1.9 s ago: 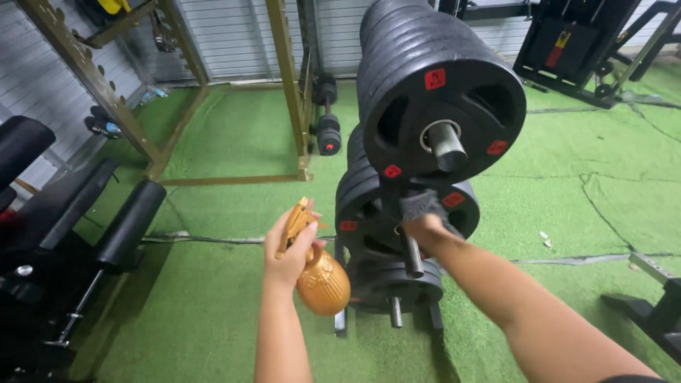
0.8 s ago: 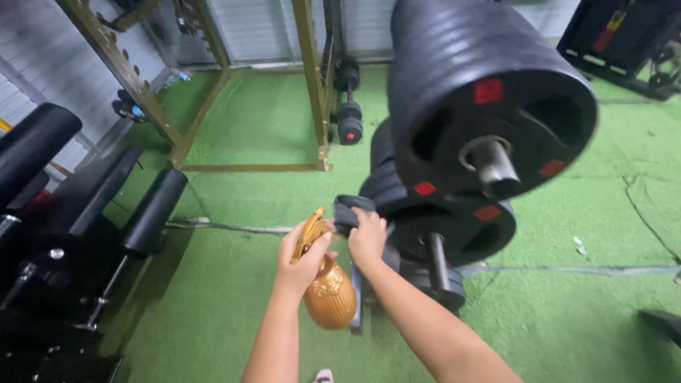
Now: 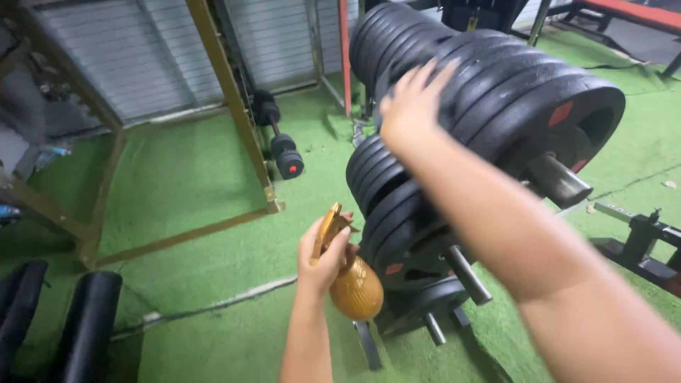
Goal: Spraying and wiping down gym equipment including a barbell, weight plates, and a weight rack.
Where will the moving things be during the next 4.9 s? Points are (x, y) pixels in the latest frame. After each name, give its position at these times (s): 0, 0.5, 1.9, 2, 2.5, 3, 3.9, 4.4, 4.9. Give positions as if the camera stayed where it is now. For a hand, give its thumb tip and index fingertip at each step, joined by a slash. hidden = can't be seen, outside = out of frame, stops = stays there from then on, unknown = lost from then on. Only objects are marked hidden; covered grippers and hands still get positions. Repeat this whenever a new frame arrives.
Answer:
amber spray bottle: (352, 276) (334, 268) (391, 272) (421, 283) (625, 344) (634, 244) (515, 98) (465, 81) (447, 62)
dark gray cloth: (410, 80) (418, 170) (536, 86) (589, 74) (593, 229) (598, 240) (534, 117) (453, 65) outside
left hand: (345, 231)/(345, 216) (335, 227)/(335, 210) (392, 227)/(396, 204) (426, 239)/(433, 213) (650, 304)/(659, 270) (649, 202)/(634, 183) (513, 68)/(499, 61) (449, 58)/(437, 58) (432, 39)/(422, 37)
right hand: (391, 118)/(394, 92) (408, 195)/(413, 186) (509, 142)/(513, 111) (553, 104)/(559, 71) (617, 189)/(609, 196) (617, 217)/(597, 216) (557, 89)/(537, 94) (459, 50)/(440, 45) outside

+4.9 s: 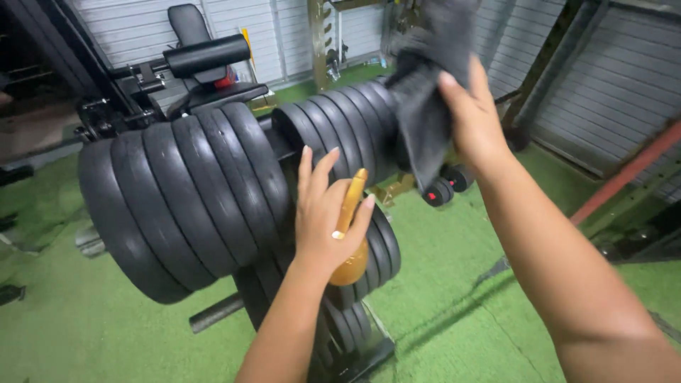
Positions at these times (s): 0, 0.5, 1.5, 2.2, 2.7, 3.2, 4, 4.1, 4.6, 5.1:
amber spray bottle: (350, 245) (361, 226) (353, 223) (350, 219) (366, 198) (366, 209) (367, 206) (366, 207) (371, 204) (356, 220)
dark gray cloth: (431, 96) (362, 145) (316, 132) (351, 127) (364, 106) (373, 86) (416, 173) (423, 174) (391, 92) (376, 178)
left hand: (370, 200)/(357, 183) (374, 184)/(363, 173) (364, 189)/(359, 175) (361, 186)/(356, 174) (381, 156)/(375, 139) (381, 166)/(373, 152) (384, 162)/(380, 152) (382, 162)/(380, 152) (387, 166)/(385, 151) (365, 184)/(359, 168)
right hand: (444, 80)/(448, 47) (390, 173)/(365, 140) (288, 105)/(268, 88) (359, 159)/(340, 125) (372, 98)/(345, 69) (356, 88)/(340, 87) (390, 156)/(383, 152) (404, 156)/(397, 153) (382, 78)/(388, 45) (369, 209)/(365, 188)

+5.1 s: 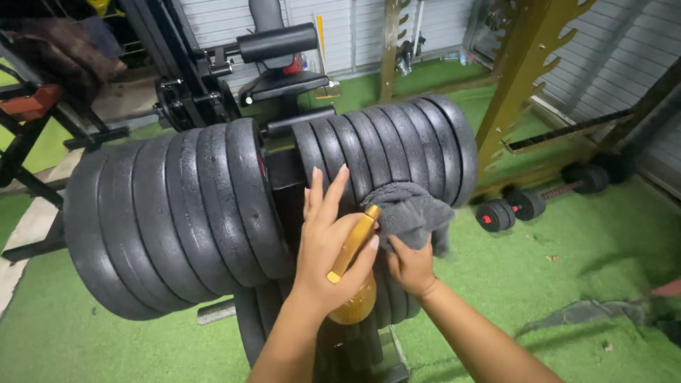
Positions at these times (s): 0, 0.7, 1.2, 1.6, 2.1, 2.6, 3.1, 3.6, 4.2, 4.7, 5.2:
amber spray bottle: (353, 285) (364, 282) (366, 287) (359, 297) (419, 334) outside outside outside hidden hidden hidden
dark gray cloth: (410, 213) (427, 217) (440, 233) (437, 240) (530, 289) outside outside outside hidden hidden hidden
left hand: (372, 243)/(369, 222) (392, 245)/(393, 220) (398, 253)/(399, 229) (396, 256)/(398, 232) (462, 301)/(467, 285) outside outside unknown
right hand: (396, 247)/(395, 222) (393, 239)/(395, 223) (455, 218)/(416, 186) (428, 228)/(404, 222) (559, 276)/(529, 255) outside outside outside unknown

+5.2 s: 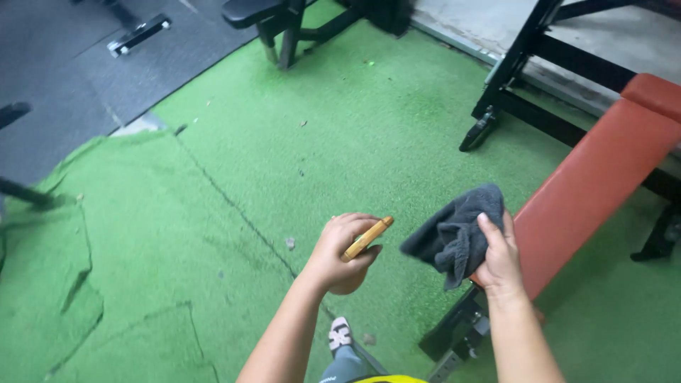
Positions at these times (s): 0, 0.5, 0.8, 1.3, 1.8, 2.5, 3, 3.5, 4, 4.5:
amber spray bottle: (352, 264) (353, 193) (381, 146) (383, 50) outside outside outside outside outside outside
dark gray cloth: (460, 234) (483, 180) (555, 131) (525, 21) (516, 9) outside outside outside outside outside
left hand: (376, 252)/(379, 226) (379, 178)/(380, 155) (414, 131)/(415, 114) (406, 42)/(412, 18) outside outside outside outside outside outside
right hand: (483, 215)/(481, 200) (510, 185)/(517, 155) (585, 134)/(610, 100) (558, 4)/outside outside outside outside outside outside outside

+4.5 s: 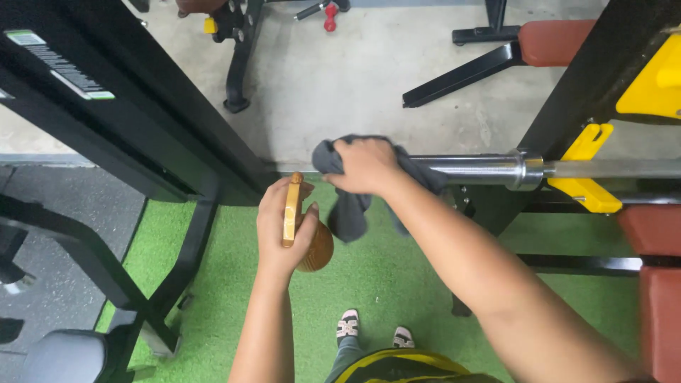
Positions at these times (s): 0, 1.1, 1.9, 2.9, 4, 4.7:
amber spray bottle: (309, 236) (355, 251) (416, 242) (422, 246) (425, 243) (427, 237)
dark gray cloth: (364, 179) (419, 199) (521, 236) (507, 203) (639, 214) (662, 201)
left hand: (314, 209)/(307, 188) (364, 228)/(368, 200) (446, 234)/(463, 206) (464, 237)/(473, 211) (464, 242)/(480, 217) (475, 235)/(485, 214)
right hand: (325, 182)/(343, 152) (375, 222)/(371, 201) (621, 228)/(586, 194) (529, 179)/(514, 171) (584, 183)/(600, 172) (619, 208)/(652, 192)

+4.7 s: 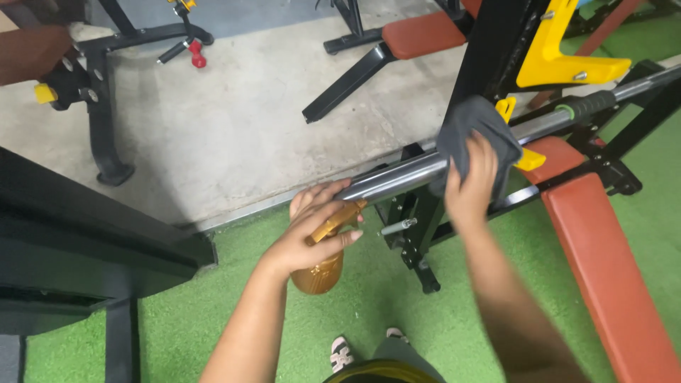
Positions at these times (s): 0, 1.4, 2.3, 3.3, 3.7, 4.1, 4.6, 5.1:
amber spray bottle: (318, 261) (403, 251) (371, 258) (370, 256) (396, 263) (388, 265) (327, 292) (329, 249)
dark gray cloth: (477, 144) (506, 156) (442, 187) (451, 170) (437, 187) (488, 141) (398, 164) (432, 150)
black and green barbell grip sleeve: (587, 105) (587, 105) (587, 105) (587, 105) (587, 105) (471, 149) (353, 192) hidden
left hand: (356, 239)/(359, 214) (433, 220)/(428, 183) (397, 229)/(390, 198) (391, 225)/(383, 196) (415, 226)/(408, 198) (407, 221)/(392, 187) (330, 247)/(312, 227) (342, 208)/(328, 176)
right hand: (454, 161)/(468, 140) (494, 143)/(505, 126) (438, 185)/(430, 172) (451, 166)/(453, 150) (445, 166)/(444, 148) (461, 151)/(454, 111) (360, 185)/(345, 150) (428, 118)/(411, 90)

